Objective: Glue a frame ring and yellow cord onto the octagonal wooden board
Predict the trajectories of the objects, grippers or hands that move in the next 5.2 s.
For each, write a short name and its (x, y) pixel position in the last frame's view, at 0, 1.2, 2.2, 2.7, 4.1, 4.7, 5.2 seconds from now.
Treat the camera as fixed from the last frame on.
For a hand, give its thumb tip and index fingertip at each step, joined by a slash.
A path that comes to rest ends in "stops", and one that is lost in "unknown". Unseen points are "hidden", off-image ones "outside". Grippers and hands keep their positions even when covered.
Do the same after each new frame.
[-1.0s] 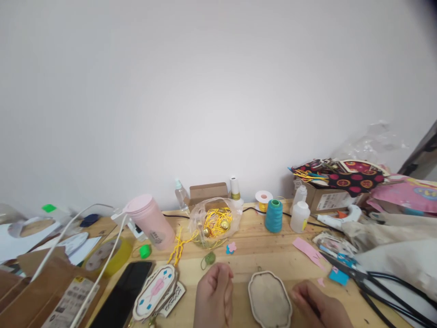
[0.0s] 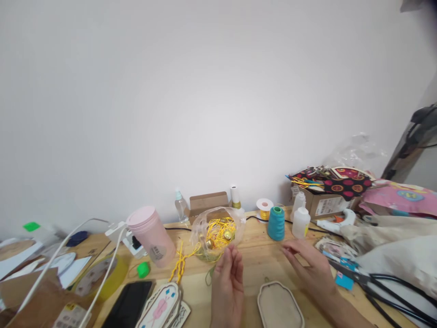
length of thin yellow cord: hidden hidden hidden hidden hidden (218, 180) (214, 190)
left hand: (233, 252)/(232, 245) (251, 262)/(249, 264) (244, 256)/(246, 262) (246, 257)/(246, 265) (250, 259)/(246, 252) (249, 257)/(245, 250) (220, 232)/(212, 223)
right hand: (287, 251)/(283, 249) (260, 267)/(257, 266) (248, 224)/(245, 223) (239, 230)/(237, 228) unknown

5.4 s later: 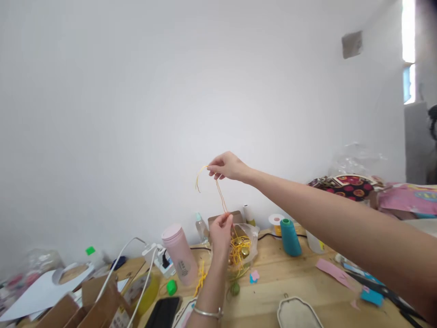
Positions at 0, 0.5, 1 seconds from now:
length of thin yellow cord: (222, 199) (218, 182) (226, 167)
left hand: (230, 216)/(228, 213) (208, 192)/(209, 194) (199, 173)/(197, 178)
right hand: (209, 169)/(209, 172) (238, 159)/(237, 161) (248, 151)/(249, 153)

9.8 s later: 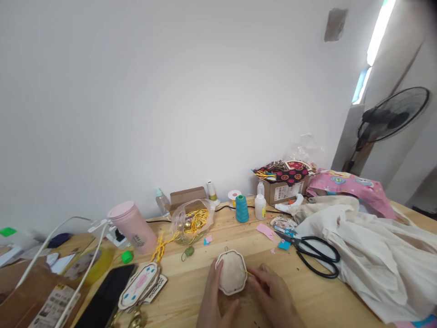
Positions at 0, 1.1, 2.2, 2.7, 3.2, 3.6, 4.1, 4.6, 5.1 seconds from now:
octagonal wooden frame with beige fabric: (231, 272) (225, 232) (202, 241) (213, 246) (220, 233) (218, 234) (227, 253) (226, 264) (228, 264)
length of thin yellow cord: hidden (263, 262) (263, 267) (266, 271) (266, 269) (263, 271) (259, 264) (258, 266) (258, 268)
left hand: (232, 293)/(221, 262) (219, 237)/(205, 223) (205, 242)/(212, 230) (214, 242)/(222, 233) (219, 243)/(214, 228) (219, 243)/(211, 227) (225, 240)/(226, 235) (225, 244)/(225, 242) (226, 248)/(225, 244)
right hand: (249, 276)/(244, 276) (237, 230)/(235, 227) (239, 228)/(237, 237) (240, 229)/(236, 232) (237, 234)/(234, 231) (233, 244)/(234, 245) (237, 232)/(238, 235) (235, 242)/(233, 246) (233, 243)/(232, 246)

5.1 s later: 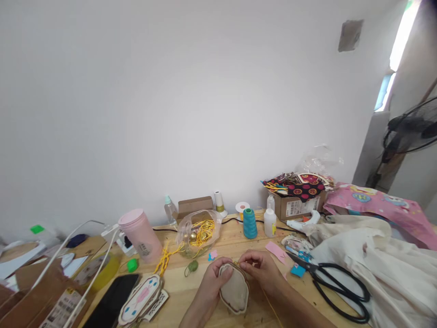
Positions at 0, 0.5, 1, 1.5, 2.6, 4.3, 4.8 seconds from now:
octagonal wooden frame with beige fabric: (234, 288) (231, 287) (231, 296) (231, 298) (225, 295) (237, 263) (235, 250)
length of thin yellow cord: (267, 298) (268, 297) (264, 292) (267, 301) (261, 265) (267, 282) (267, 282)
left hand: (231, 269)/(231, 263) (229, 265)/(229, 261) (235, 272)/(235, 267) (239, 274)/(238, 269) (230, 268)/(228, 265) (237, 281)/(243, 264) (233, 272)/(242, 259)
right hand: (240, 263)/(239, 267) (241, 262)/(241, 266) (240, 268)/(235, 261) (239, 271)/(237, 273) (273, 231)/(267, 233) (306, 317)/(298, 299) unknown

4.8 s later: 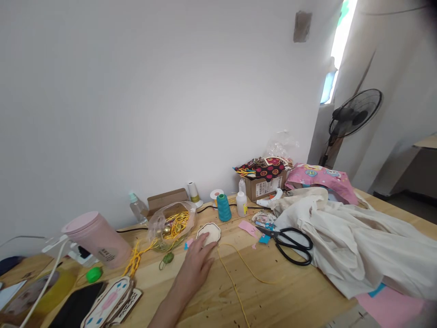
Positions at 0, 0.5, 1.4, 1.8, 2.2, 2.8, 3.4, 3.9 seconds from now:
length of thin yellow cord: (240, 257) (240, 262) (241, 275) (221, 278) (215, 275) (216, 255) stops
left hand: (208, 256)/(217, 242) (210, 276)/(214, 260) (218, 250)/(237, 260) (223, 256)/(226, 258) (223, 255)/(225, 260) (225, 251)/(218, 258) (228, 249)/(232, 261) (222, 248)/(224, 258)

